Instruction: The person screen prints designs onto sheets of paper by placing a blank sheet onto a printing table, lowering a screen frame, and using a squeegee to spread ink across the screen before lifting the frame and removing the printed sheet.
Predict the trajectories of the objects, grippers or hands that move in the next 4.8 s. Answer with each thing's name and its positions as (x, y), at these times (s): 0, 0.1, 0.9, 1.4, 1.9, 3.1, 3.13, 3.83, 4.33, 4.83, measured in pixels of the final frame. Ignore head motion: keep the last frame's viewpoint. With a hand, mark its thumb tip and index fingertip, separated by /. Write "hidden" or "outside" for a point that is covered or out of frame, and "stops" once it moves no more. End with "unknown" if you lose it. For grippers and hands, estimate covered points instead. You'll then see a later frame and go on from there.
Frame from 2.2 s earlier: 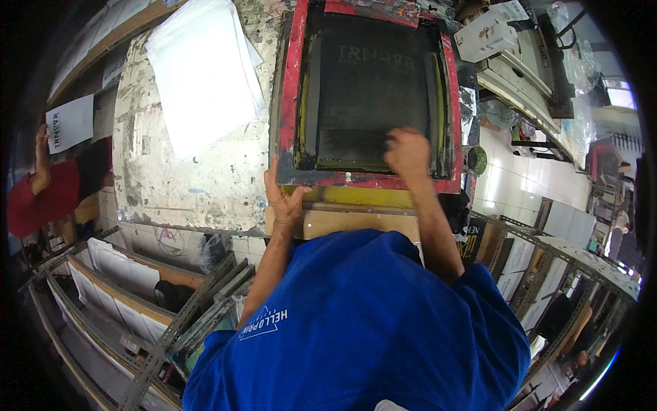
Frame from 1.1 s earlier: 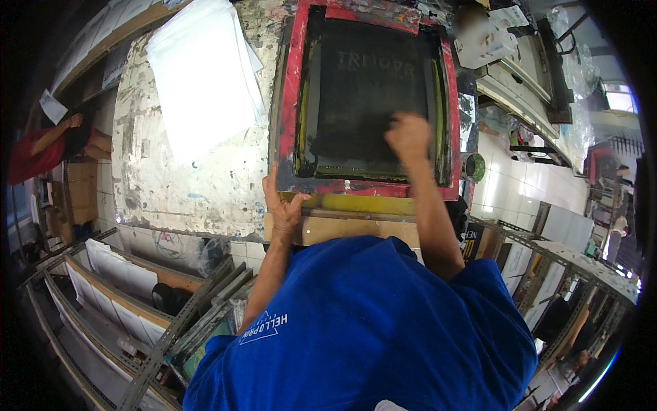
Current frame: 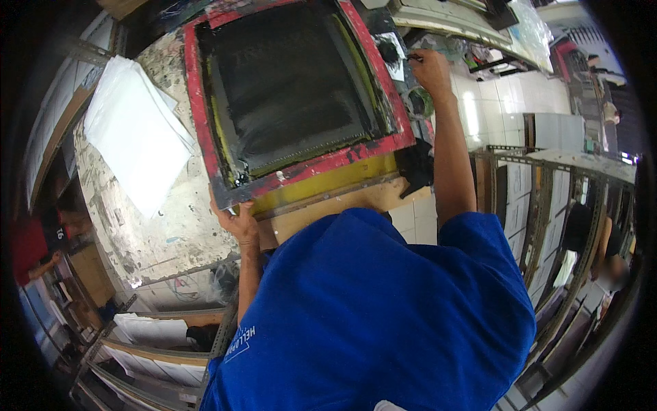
red screen printing frame: (293, 90) (296, 90) (299, 86) (282, 79) (275, 81) (298, 71) (299, 68) (302, 71) (287, 70) (250, 66)
black rag: (416, 166) (416, 166) (398, 156) hidden hidden (454, 157) (450, 163) (418, 156) (416, 135) (410, 100)
left hand: (249, 196)/(212, 186) (244, 196)/(206, 185) (221, 193)/(194, 182) (235, 195)/(185, 180) (240, 197)/(194, 181) (203, 189)/(179, 179) (196, 186)/(177, 177) (191, 182)/(175, 172) (218, 189)/(187, 176) (157, 178)/(132, 153)
right hand: (411, 63)/(413, 57) (425, 93)/(431, 86) (395, 168)/(401, 147) (303, 103)/(278, 101) (332, 99)/(306, 94) (454, 143)/(452, 139) (453, 148)/(453, 145) (409, 159)/(432, 144) (404, 103)/(414, 82) (399, 102)/(432, 23)

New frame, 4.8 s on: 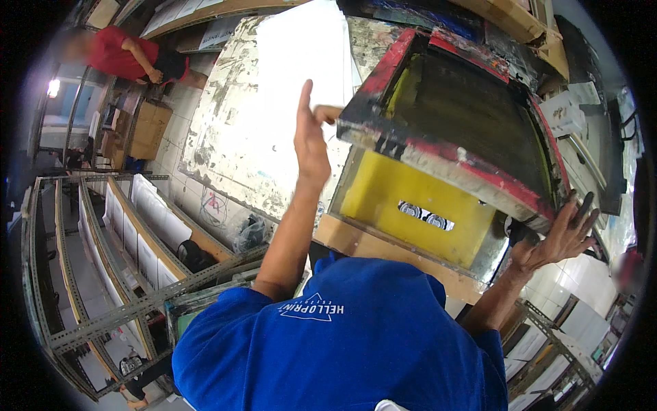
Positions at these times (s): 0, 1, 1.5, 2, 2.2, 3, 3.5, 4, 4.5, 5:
red screen printing frame: (462, 123) (482, 98) (493, 112) (490, 114) (488, 113) (468, 133) (446, 143) (443, 142) (444, 142) (446, 147)
red ink-stained squeegee: (470, 54) (470, 54) (470, 54) (470, 54) (470, 54) (470, 54) (470, 54) (461, 63) (463, 60) (458, 153)
white paper sheet: hidden (418, 152) (441, 171) (438, 172) (440, 174) (444, 212) hidden hidden hidden hidden
left hand: (334, 129)/(318, 89) (423, 178)/(432, 155) (439, 203)/(454, 180) (437, 203)/(452, 176) (437, 208)/(454, 181) (373, 176)/(339, 126) (373, 216)/(349, 176) (377, 222)/(351, 180) (375, 220)/(351, 179) (377, 214)/(351, 174)
right hand: (530, 230)/(576, 193) (572, 186)/(601, 150) (570, 186)/(600, 153) (563, 191)/(596, 157) (562, 191)/(594, 156) (514, 228)/(543, 203) (468, 87)/(480, 60) (464, 72)/(460, 55) (463, 64)/(458, 46) (467, 165)/(471, 135)

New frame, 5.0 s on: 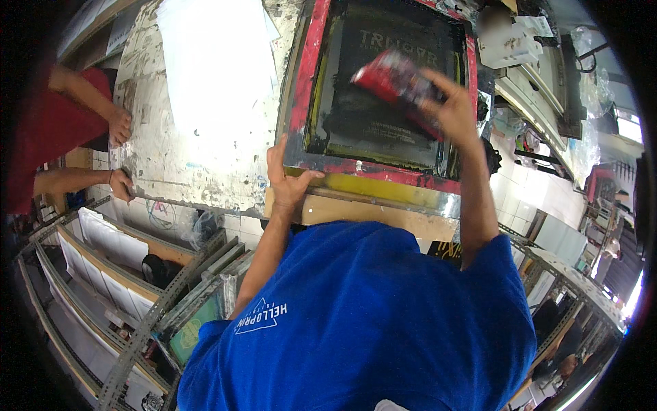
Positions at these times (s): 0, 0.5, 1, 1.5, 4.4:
red screen printing frame: (388, 87) (387, 85) (384, 80) (385, 80) outside
red ink-stained squeegee: (406, 92) (383, 146) (392, 95) (400, 11) hidden
left hand: (324, 173)/(287, 137) (324, 170)/(289, 134) (316, 173)/(293, 138) (320, 178)/(292, 140) (141, 117)/(141, 112)
right hand: (417, 104)/(416, 71) (386, 152)/(372, 114) (389, 105)/(381, 69) (396, 16)/outside unknown

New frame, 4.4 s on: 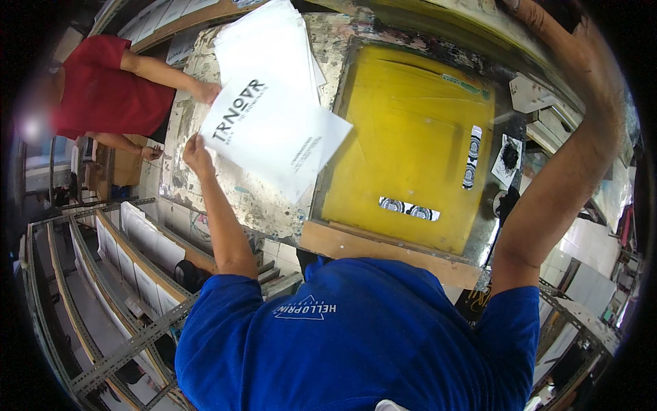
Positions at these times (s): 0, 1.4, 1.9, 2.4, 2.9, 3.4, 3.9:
red screen printing frame: (498, 26) hidden hidden hidden (423, 135) (423, 127) (420, 126)
red ink-stained squeegee: hidden hidden hidden hidden (428, 188) (426, 153) (436, 64)
white paper sheet: (275, 136) (191, 73) (191, 73) (191, 73) (191, 73) hidden hidden
white paper sheet: hidden (419, 130) (422, 140) (430, 146) hidden hidden hidden
left hand: (200, 135)/(200, 130) (434, 179)/(443, 157) (437, 194)/(448, 169) (428, 168)/(406, 110) (353, 209)/(325, 167) (351, 212)/(332, 180) (350, 215)/(332, 182)

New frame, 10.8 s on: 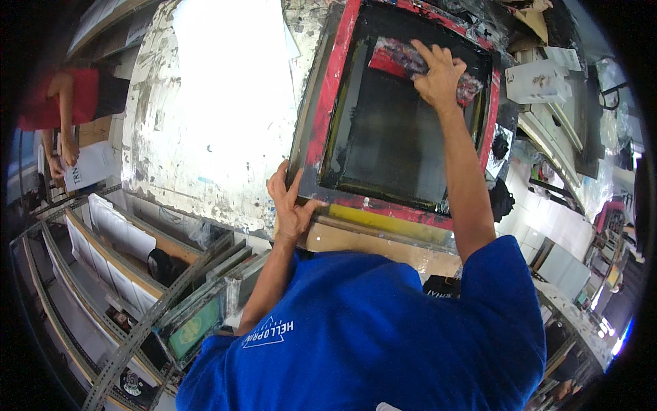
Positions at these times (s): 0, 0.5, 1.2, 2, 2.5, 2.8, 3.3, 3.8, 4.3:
red screen printing frame: (407, 108) (406, 109) (415, 117) (499, 92) (580, 76) (511, 21) (509, 18) (526, 20) hidden
red ink-stained squeegee: (424, 71) (426, 31) (426, 200) hidden hidden hidden hidden hidden hidden
white paper sheet: hidden hidden hidden (416, 125) (408, 110) (283, 104) (191, 136) (110, 201) (110, 201)
white paper sheet: hidden hidden hidden hidden hidden hidden hidden (231, 60) (373, 100)
left hand: (326, 202)/(303, 171) (325, 203)/(302, 171) (324, 198)/(286, 163) (370, 44)/(370, 29) (312, 35)/(310, 34) (193, 90)/(194, 89) (152, 124)/(139, 132) (283, 88)/(277, 85) (392, 147)/(400, 120)
right hand: (418, 76)/(413, 41) (421, 33)/(412, 11) (419, 206)/(408, 175) (550, 51)/(555, 1) unknown

